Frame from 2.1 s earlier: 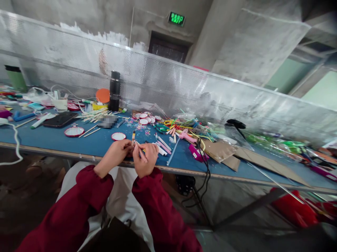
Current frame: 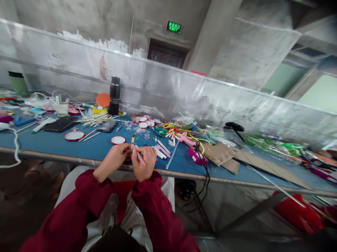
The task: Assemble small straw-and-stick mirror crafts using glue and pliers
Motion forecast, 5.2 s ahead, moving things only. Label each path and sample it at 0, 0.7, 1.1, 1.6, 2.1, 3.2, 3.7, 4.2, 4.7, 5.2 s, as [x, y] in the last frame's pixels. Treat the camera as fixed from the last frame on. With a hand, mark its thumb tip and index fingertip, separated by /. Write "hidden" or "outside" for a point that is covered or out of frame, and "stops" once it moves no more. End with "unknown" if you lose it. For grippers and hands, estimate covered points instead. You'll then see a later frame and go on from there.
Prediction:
right hand: [136, 148]/[137, 153] [136, 148]/[137, 152] [137, 148]/[138, 152] [136, 148]/[137, 152] [136, 149]/[137, 152] [142, 148]/[143, 146] [138, 148]/[138, 155] stops

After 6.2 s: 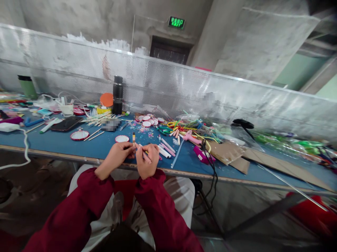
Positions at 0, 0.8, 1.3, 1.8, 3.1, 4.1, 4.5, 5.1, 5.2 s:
pink marker pen: [145, 155] [146, 154] [144, 154] [144, 155] [145, 155] [146, 153] [147, 154] [153, 155] [157, 149]
right hand: [141, 147]/[140, 153] [142, 146]/[140, 151] [140, 146]/[139, 151] [141, 146]/[140, 151] [142, 147]/[141, 152] [144, 146]/[143, 150] [142, 150]/[141, 149] [150, 157]/[150, 150] [149, 157]/[148, 150]

